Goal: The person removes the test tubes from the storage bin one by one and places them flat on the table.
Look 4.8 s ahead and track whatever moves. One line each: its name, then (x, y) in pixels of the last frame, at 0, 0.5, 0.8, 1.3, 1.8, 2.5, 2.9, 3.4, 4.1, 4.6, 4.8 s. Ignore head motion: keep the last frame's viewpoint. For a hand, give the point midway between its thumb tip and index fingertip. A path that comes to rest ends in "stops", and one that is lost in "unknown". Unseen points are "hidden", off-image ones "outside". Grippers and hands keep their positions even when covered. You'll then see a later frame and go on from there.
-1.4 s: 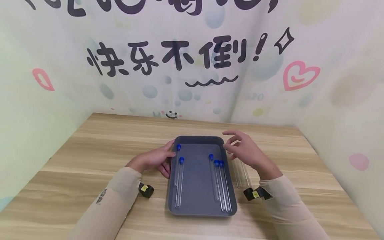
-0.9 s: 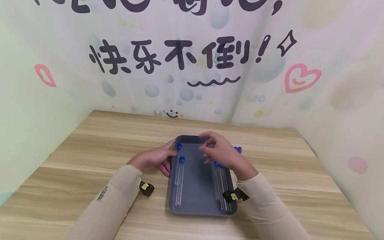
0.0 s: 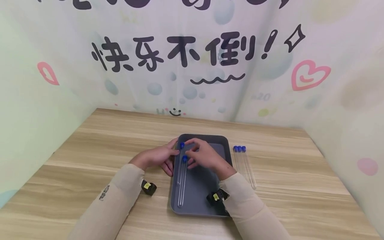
clear test tube with blue cap: (182, 183) (182, 183) (182, 183) (182, 184) (182, 186) (182, 185) (184, 185) (186, 183) (188, 171) (200, 161) (209, 157)
right hand: (184, 148) (186, 152) (186, 154) (185, 160) (183, 162) (181, 164) (182, 165) (182, 163) (184, 149) (194, 139) (202, 135)

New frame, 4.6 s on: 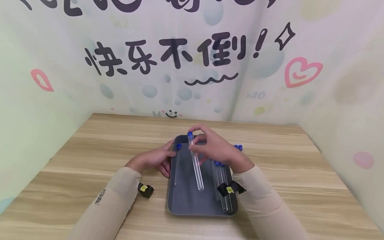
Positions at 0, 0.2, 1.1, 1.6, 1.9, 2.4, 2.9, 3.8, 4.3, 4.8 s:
clear test tube with blue cap: (196, 161) (204, 157) (235, 156) (244, 159) (247, 158) (251, 159) (252, 162) (252, 165) stops
right hand: (188, 140) (197, 135) (227, 135) (237, 138) (242, 139) (245, 142) (247, 146) (245, 149) (245, 149) (244, 144)

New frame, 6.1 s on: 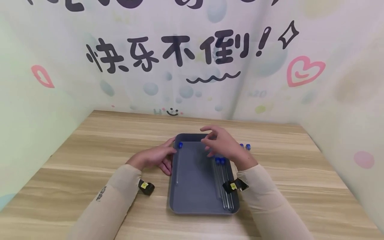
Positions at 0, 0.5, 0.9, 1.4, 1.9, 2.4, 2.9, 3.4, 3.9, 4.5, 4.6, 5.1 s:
clear test tube with blue cap: (178, 164) (178, 164) (178, 164) (178, 164) (178, 164) (178, 164) (178, 166) (177, 177) (176, 179) (181, 169) (182, 169) (186, 162)
right hand: (200, 135) (187, 139) (184, 143) (182, 148) (180, 150) (179, 151) (178, 153) (177, 159) (178, 159) (181, 150) (181, 150) (184, 143)

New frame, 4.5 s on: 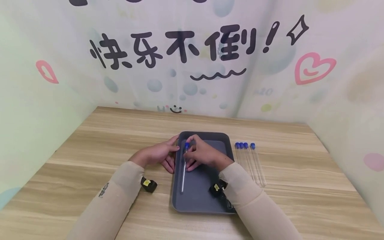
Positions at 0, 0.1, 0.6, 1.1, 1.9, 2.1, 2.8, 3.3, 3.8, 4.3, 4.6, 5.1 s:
clear test tube with blue cap: (184, 168) (185, 167) (189, 161) (190, 151) (210, 146) (219, 147) (249, 150) (256, 150) (262, 153) (264, 158) (264, 161) (264, 164)
right hand: (184, 149) (184, 148) (187, 141) (190, 131) (207, 123) (215, 124) (244, 130) (251, 133) (258, 136) (259, 141) (258, 144) (257, 147)

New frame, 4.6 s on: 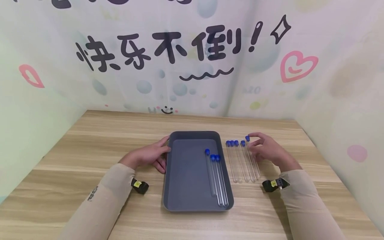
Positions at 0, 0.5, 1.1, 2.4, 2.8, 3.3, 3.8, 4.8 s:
right hand: (247, 141) (246, 144) (246, 145) (242, 137) (230, 135) (210, 136) (198, 135) (200, 139)

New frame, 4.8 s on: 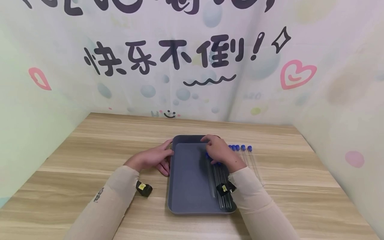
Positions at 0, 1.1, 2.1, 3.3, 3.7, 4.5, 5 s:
clear test tube with blue cap: (211, 176) (198, 177) (201, 177) (199, 167) (199, 167) (202, 163) (202, 159)
right hand: (203, 142) (194, 148) (194, 160) (194, 147) (193, 146) (196, 144) (198, 141)

